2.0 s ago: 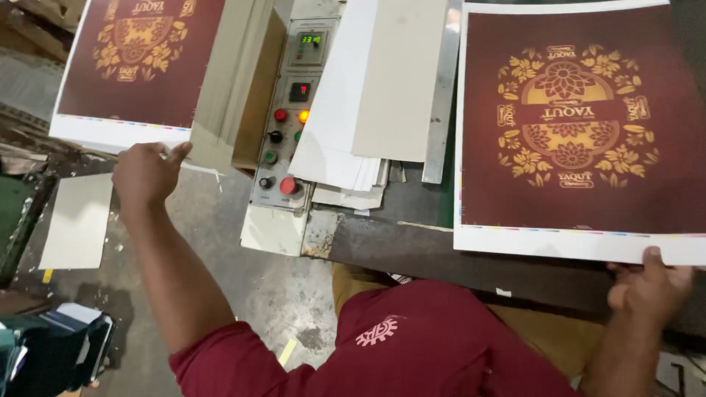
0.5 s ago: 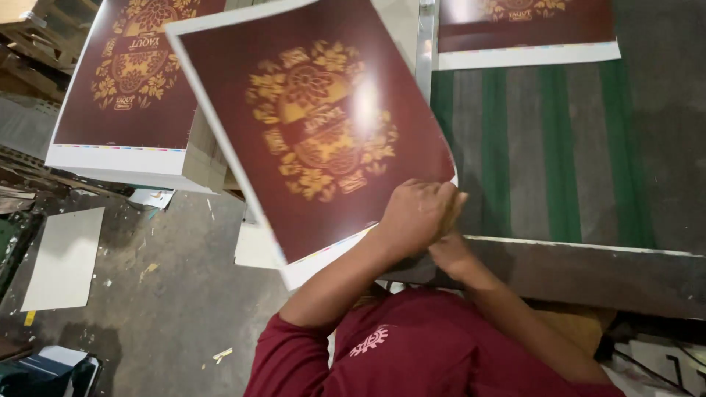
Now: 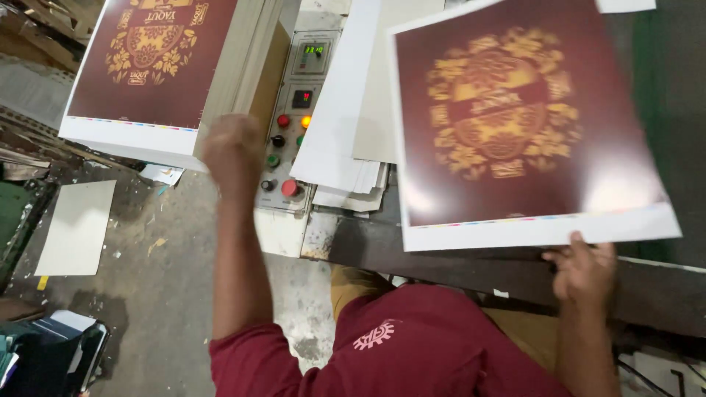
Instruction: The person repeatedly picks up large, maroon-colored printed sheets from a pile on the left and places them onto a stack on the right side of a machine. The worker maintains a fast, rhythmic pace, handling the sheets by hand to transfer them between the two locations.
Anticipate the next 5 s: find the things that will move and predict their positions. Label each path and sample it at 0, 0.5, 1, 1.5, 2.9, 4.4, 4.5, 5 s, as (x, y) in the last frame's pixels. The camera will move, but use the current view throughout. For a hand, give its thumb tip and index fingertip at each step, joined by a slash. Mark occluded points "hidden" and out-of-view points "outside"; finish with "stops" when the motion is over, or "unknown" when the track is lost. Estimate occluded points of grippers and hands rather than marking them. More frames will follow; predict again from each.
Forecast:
maroon printed sheet: (502, 107) (549, 113) (554, 88) (553, 10) outside hidden hidden hidden
maroon printed sheet: (152, 33) (152, 33) (155, 27) outside (528, 25) outside stops
maroon printed sheet: hidden hidden hidden hidden outside (347, 34) (389, 37) (575, 51)
left hand: (250, 129)/(250, 125) (196, 148)/(173, 161) (169, 141)/(166, 154) (168, 159)/(171, 172) (259, 104)/(252, 107) (466, 132)/(456, 137) (496, 156)/(476, 145) (220, 125)/(178, 118)
right hand: (573, 231)/(582, 218) (611, 243)/(621, 231) (605, 210)/(617, 201) (605, 108)/(607, 103) (590, 159)/(605, 143) (413, 203)/(412, 173) (429, 188)/(440, 162) (622, 191)/(630, 183)

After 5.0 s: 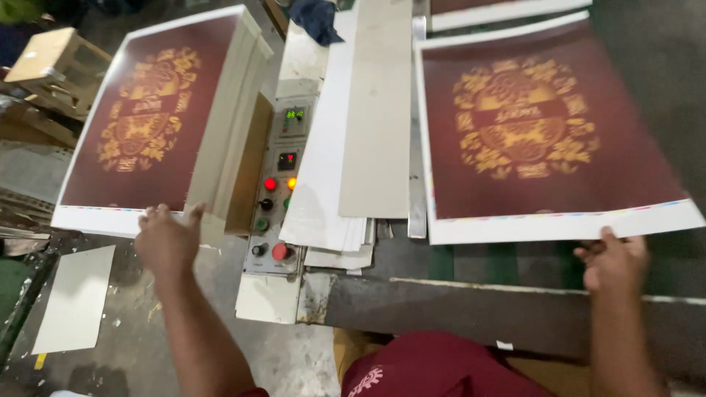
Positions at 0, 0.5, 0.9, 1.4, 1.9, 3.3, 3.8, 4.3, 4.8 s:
maroon printed sheet: (521, 116) (534, 95) (514, 31) (512, 31) (512, 31) hidden hidden hidden hidden
maroon printed sheet: (146, 108) (162, 105) (144, 111) (227, 121) (409, 130) outside outside hidden hidden
maroon printed sheet: hidden hidden hidden (117, 130) (117, 130) (159, 120) (357, 130) (524, 130) (514, 77)
left hand: (202, 203)/(161, 202) (180, 221)/(167, 218) (163, 221)/(157, 229) (325, 192)/(322, 204) (328, 190)/(330, 179) (219, 200)/(221, 206) (430, 217)/(415, 205) (190, 198)/(152, 197) (170, 215)/(158, 215)
right hand: (602, 229)/(609, 220) (601, 193)/(608, 181) (573, 96)/(570, 93) (430, 222)/(425, 207) (504, 222)/(511, 213) (514, 168)/(519, 155) (444, 229)/(441, 218) (614, 246)/(627, 232) (585, 153)/(591, 146)

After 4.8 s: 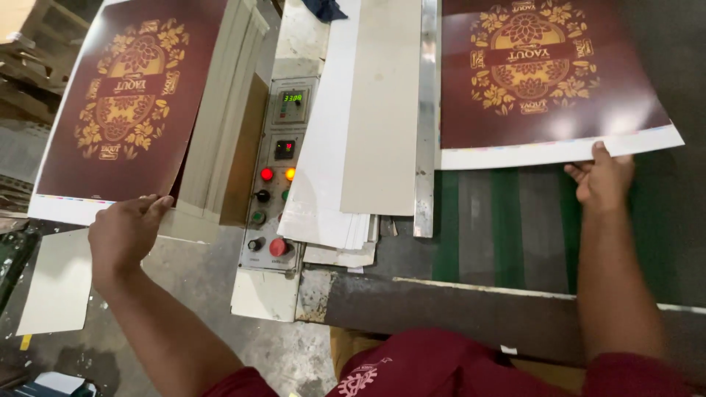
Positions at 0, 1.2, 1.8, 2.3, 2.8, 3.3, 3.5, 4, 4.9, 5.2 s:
maroon printed sheet: (529, 57) outside hidden hidden hidden hidden hidden hidden hidden hidden
maroon printed sheet: (130, 90) (398, 120) (520, 99) (534, 26) (534, 26) (534, 26) hidden hidden hidden hidden
maroon printed sheet: hidden (103, 77) (117, 78) (113, 87) (311, 142) (474, 128) (534, 132) (533, 102) (542, 26) (542, 26)
maroon printed sheet: hidden hidden hidden (129, 66) (129, 66) (129, 66) (129, 66) (129, 74) (286, 127) (359, 132)
left hand: (166, 198)/(154, 197) (238, 166)/(229, 152) (154, 190)/(147, 192) (138, 186)/(142, 194) (429, 211)/(419, 208) (242, 157)/(225, 156) (185, 168)/(137, 164) (162, 184)/(152, 182) (381, 180)/(377, 187) (429, 224)/(427, 207)
right hand: (597, 140)/(603, 133) (528, 207)/(532, 194) (602, 206)/(616, 195) (575, 165)/(590, 156) (401, 254)/(400, 222) (571, 235)/(585, 215) (619, 259)/(638, 241) (603, 206)/(620, 195) (395, 262)/(393, 223) (433, 238)/(430, 231)

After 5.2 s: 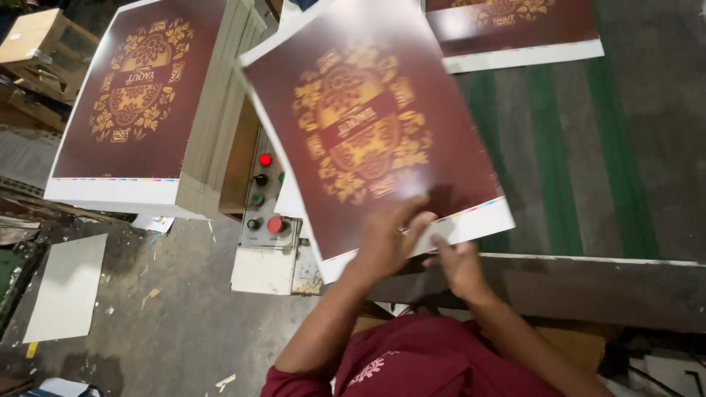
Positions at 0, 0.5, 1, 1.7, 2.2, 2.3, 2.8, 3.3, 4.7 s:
maroon printed sheet: (359, 127) (523, 111) (509, 74) (503, 35) (503, 35) (503, 35) hidden hidden hidden
maroon printed sheet: (139, 79) (139, 79) (127, 81) (222, 121) (372, 129) (415, 123) (530, 116) (514, 65) (533, 14)
maroon printed sheet: hidden hidden hidden (136, 65) (136, 65) (136, 65) (136, 65) (121, 74) (439, 119)
left hand: (429, 216)/(427, 200) (178, 172)/(135, 172) (164, 179)/(157, 191) (358, 176)/(349, 187) (345, 182)/(342, 165) (266, 152)/(269, 145) (173, 177)/(153, 188) (153, 180)/(148, 200) (290, 157)/(284, 144)
right hand: (435, 236)/(432, 230) (594, 225)/(602, 215) (566, 158)/(569, 151) (429, 215)/(426, 198) (495, 221)/(496, 214) (533, 221)/(540, 209) (633, 232)/(644, 217) (593, 151)/(602, 140) (541, 218)/(544, 211)

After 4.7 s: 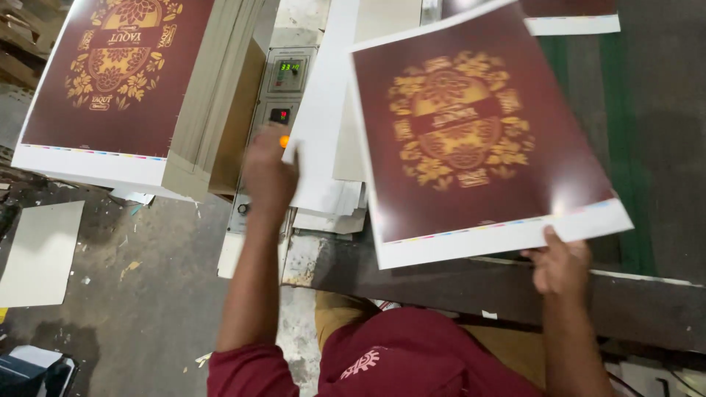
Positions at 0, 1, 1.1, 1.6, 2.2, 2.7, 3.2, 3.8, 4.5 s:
maroon printed sheet: (458, 119) (535, 54) (531, 36) outside outside hidden hidden hidden hidden
maroon printed sheet: (121, 44) (121, 44) (121, 44) (125, 35) (319, 85) (494, 102) (525, 67) outside outside
maroon printed sheet: hidden hidden hidden (139, 39) (139, 39) (139, 39) (116, 34) (100, 45) (382, 116)
left hand: (295, 146)/(290, 131) (172, 153)/(143, 152) (172, 156)/(142, 154) (112, 134)/(103, 146) (440, 183)/(420, 184) (165, 152)/(124, 166) (132, 168)/(129, 174) (159, 168)/(162, 187) (274, 154)/(274, 150)
right hand: (546, 227)/(549, 219) (610, 171)/(623, 164) (599, 147)/(614, 138) (570, 105)/(582, 95) (404, 213)/(408, 192) (584, 220)/(593, 210) (584, 178)/(595, 168) (528, 147)/(538, 134) (490, 213)/(491, 202)

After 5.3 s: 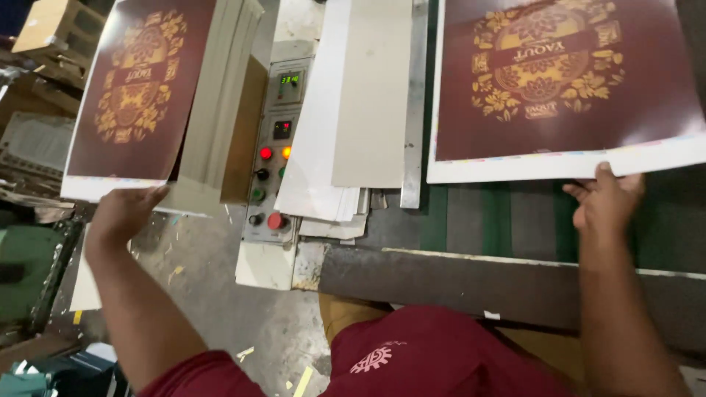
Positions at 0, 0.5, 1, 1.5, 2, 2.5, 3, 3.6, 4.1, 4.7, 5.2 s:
maroon printed sheet: (546, 55) outside outside outside hidden hidden hidden hidden hidden hidden hidden
maroon printed sheet: (138, 77) (162, 58) (179, 65) (484, 312) (577, 130) (552, 56) (584, 58) (584, 58) hidden hidden hidden
maroon printed sheet: hidden hidden (182, 95) (182, 95) (182, 95) (155, 127) (154, 121) (420, 162) (563, 121) (532, 52) (532, 52)
maroon printed sheet: hidden hidden hidden hidden hidden hidden (150, 108) (150, 108) (150, 108) (131, 111) (330, 180)
left hand: (162, 191)/(149, 207) (167, 201)/(162, 210) (176, 179)/(184, 197) (500, 231)/(479, 220) (217, 180)/(175, 183) (188, 198)/(178, 213) (199, 180)/(199, 190) (383, 226)/(385, 199) (204, 201)/(175, 198) (171, 185)/(174, 200) (473, 259)/(453, 248)
right hand: (603, 162)/(615, 150) (602, 73)/(598, 71) (517, 159)/(515, 144) (448, 233)/(448, 220) (637, 199)/(647, 183) (609, 97)/(609, 90) (487, 194)/(487, 172) (515, 234)/(517, 224) (643, 198)/(654, 185) (577, 164)/(576, 157) (450, 251)/(452, 239)

